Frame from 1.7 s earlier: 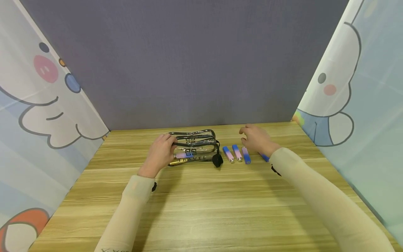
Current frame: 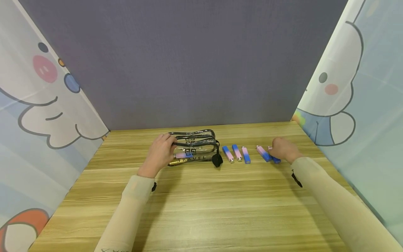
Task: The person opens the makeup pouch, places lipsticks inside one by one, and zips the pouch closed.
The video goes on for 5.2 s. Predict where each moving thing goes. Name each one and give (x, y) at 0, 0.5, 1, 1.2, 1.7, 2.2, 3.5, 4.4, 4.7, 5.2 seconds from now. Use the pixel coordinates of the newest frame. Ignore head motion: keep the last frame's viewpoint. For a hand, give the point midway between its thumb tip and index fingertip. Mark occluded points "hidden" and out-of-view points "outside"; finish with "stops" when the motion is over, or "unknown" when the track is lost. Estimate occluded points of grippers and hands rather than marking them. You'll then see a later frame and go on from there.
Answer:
pink and blue lighter-shaped stick: (274, 155) (272, 152) (270, 147) (267, 143) (256, 140) (247, 138) (226, 131) (212, 129) (208, 129) (198, 131)
right hand: (275, 154) (272, 152) (270, 147) (266, 144) (256, 141) (245, 139) (224, 134) (208, 131) (203, 131) (194, 132)

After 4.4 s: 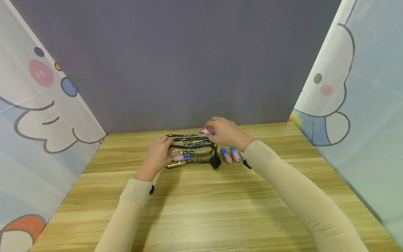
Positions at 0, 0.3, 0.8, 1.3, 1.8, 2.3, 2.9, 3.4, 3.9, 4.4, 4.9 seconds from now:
pink and blue lighter-shaped stick: (210, 132) (205, 131) (196, 133) (192, 136) (190, 139) (189, 141) (195, 154) stops
right hand: (206, 133) (201, 133) (192, 135) (187, 138) (187, 141) (188, 142) (188, 140) (199, 137) (215, 136) (233, 140) (250, 145)

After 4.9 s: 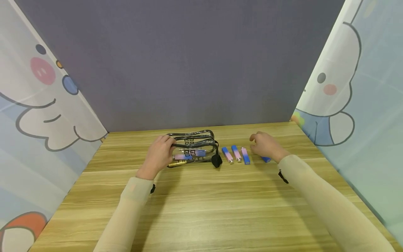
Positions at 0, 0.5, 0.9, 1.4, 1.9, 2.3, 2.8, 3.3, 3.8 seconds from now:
pink and blue lighter-shaped stick: (265, 157) (262, 154) (261, 150) (258, 151) (253, 149) (249, 144) (244, 139) (235, 134) hidden
right hand: (252, 145) (260, 149) (263, 153) (259, 151) (253, 150) (248, 146) (245, 140) (235, 136) unknown

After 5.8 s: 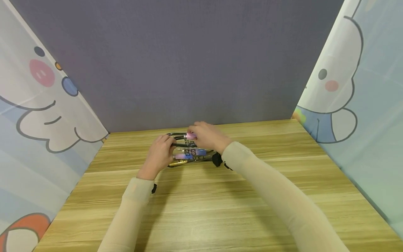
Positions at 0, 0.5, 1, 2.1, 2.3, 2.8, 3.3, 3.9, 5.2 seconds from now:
pink and blue lighter-shaped stick: (191, 137) (189, 138) (197, 154) hidden hidden hidden hidden hidden hidden
pink and blue lighter-shaped stick: hidden (246, 155) (246, 155) (246, 155) (246, 155) (246, 155) (245, 154) (246, 150) (242, 140)
right hand: (190, 138) (188, 139) (191, 137) (224, 135) (231, 138) (243, 146) (246, 155) (250, 152) (245, 140)

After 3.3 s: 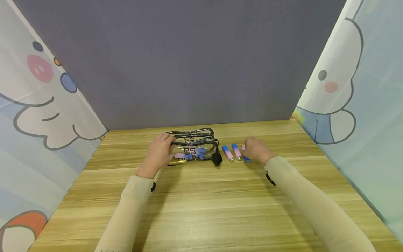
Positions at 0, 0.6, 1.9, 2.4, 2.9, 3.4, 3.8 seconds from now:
pink and blue lighter-shaped stick: (246, 153) (246, 150) (243, 140) (237, 133) (228, 131) (221, 130) (216, 130)
right hand: (246, 154) (249, 151) (245, 140) (239, 134) (230, 132) (222, 131) (216, 131)

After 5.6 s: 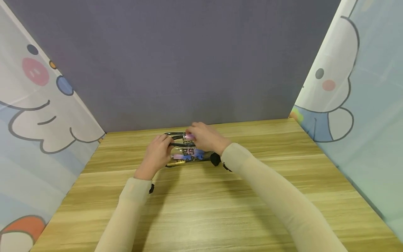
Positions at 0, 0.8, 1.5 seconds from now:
pink and blue lighter-shaped stick: (191, 137) (197, 152) hidden
right hand: (188, 138) (189, 138) (208, 131)

